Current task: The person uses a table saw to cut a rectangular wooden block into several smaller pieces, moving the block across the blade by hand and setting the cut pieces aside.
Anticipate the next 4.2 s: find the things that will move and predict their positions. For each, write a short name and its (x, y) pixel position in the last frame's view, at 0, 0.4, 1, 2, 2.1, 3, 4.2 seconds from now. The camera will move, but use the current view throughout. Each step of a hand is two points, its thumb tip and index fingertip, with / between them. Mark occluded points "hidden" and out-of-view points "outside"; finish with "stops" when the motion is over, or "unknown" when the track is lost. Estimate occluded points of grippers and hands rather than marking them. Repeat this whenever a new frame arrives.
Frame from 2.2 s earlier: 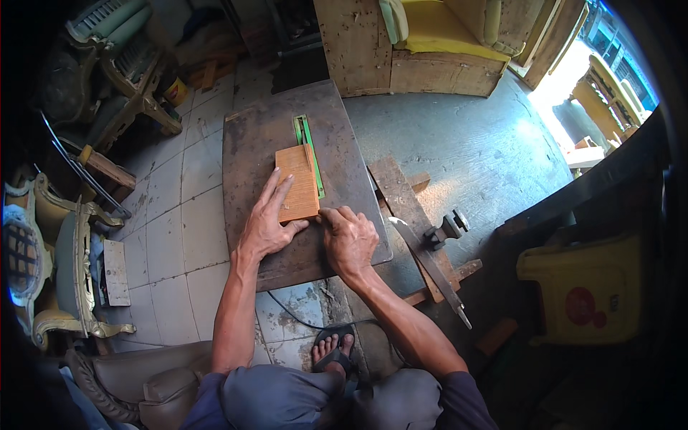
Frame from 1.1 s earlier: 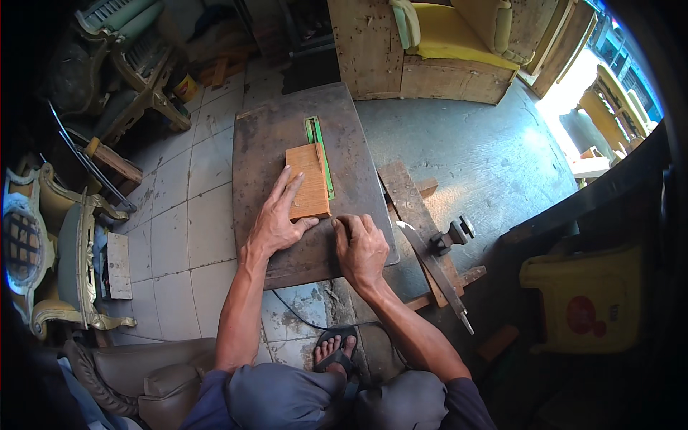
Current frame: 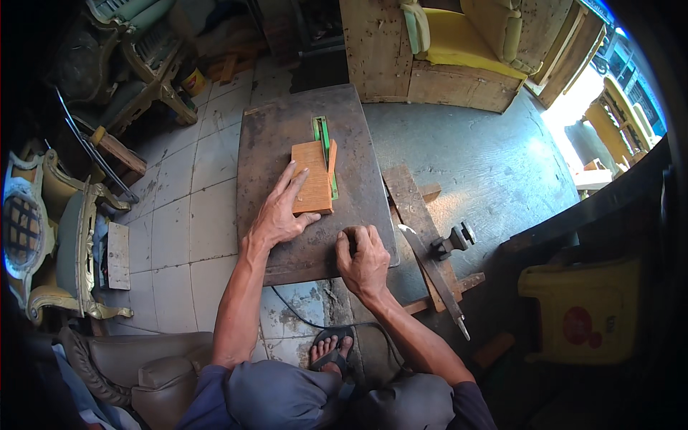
orange-brown wooden block: (311, 178) (311, 174) hidden (308, 155) (301, 162) (301, 212) (308, 193)
right hand: (341, 237)/(346, 234) (341, 239)/(347, 237) (342, 238)/(347, 235) (356, 230)/(360, 225) (372, 211)/(372, 200) (379, 249)/(374, 234) (372, 265)/(365, 245)

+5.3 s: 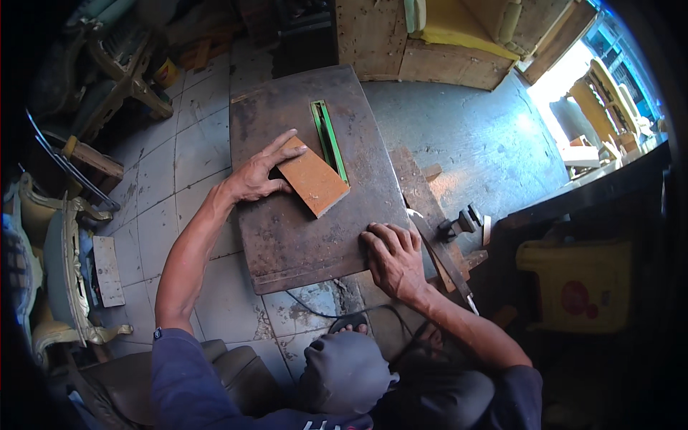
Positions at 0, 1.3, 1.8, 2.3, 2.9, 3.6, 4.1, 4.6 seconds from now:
right hand: (371, 257)/(366, 234) (308, 229)/(324, 223) (309, 227)/(323, 221) (309, 225)/(323, 220) (312, 225)/(323, 219) stops

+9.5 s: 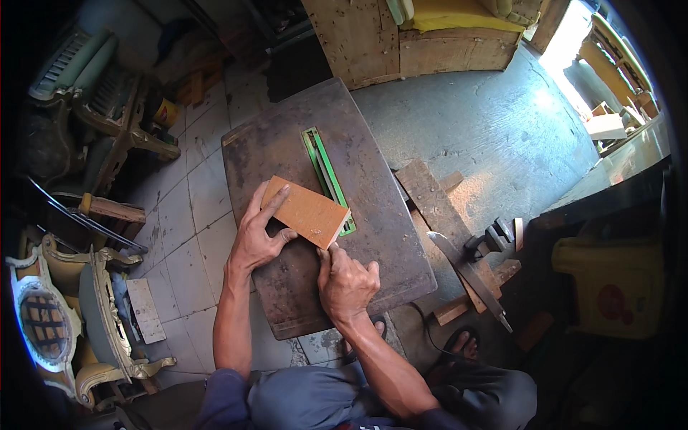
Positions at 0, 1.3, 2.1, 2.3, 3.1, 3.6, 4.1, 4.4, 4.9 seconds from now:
right hand: (323, 251)/(332, 252) (322, 248)/(330, 249) (321, 245)/(329, 247) (320, 245)/(329, 247) (320, 241)/(327, 253) (319, 239)/(326, 254) (318, 237)/(326, 252) (317, 237)/(326, 252) (317, 255)/(325, 263)

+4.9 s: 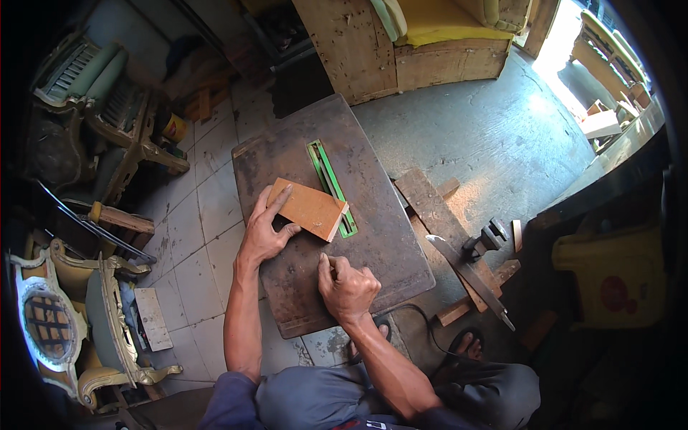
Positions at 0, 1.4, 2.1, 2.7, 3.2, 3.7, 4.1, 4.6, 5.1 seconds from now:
orange-brown wooden block: hidden (296, 230) (306, 273) (301, 278) (317, 250) (324, 247) (325, 234) (324, 241) (321, 234)
small wooden corner offcut: (345, 207) (365, 191) hidden hidden hidden hidden hidden hidden hidden
right hand: (323, 258)/(331, 266) (384, 196)/(376, 180) (350, 266)/(355, 225) (342, 294)/(338, 264) (355, 288)/(361, 244) (358, 284)/(372, 253) (355, 278)/(369, 251) (354, 282)/(363, 261) (354, 272)/(361, 254)

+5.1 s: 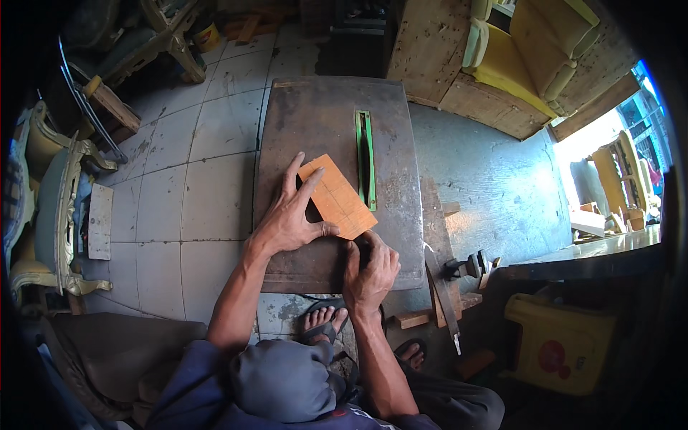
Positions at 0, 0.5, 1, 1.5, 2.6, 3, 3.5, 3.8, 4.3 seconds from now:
orange-brown wooden block: (337, 198) (335, 200) (323, 216) (319, 221) (326, 207) (327, 205) (324, 202) stops
left hand: (339, 236)/(318, 168) (333, 239)/(316, 175) (320, 245)/(298, 202) (314, 249)/(304, 197) (328, 236)/(312, 188) (327, 233)/(313, 186) (325, 231)/(312, 182) stops
right hand: (352, 247)/(367, 232) (348, 249)/(368, 230) (346, 253)/(367, 228) (353, 251)/(370, 230) (366, 254)/(378, 236) stops

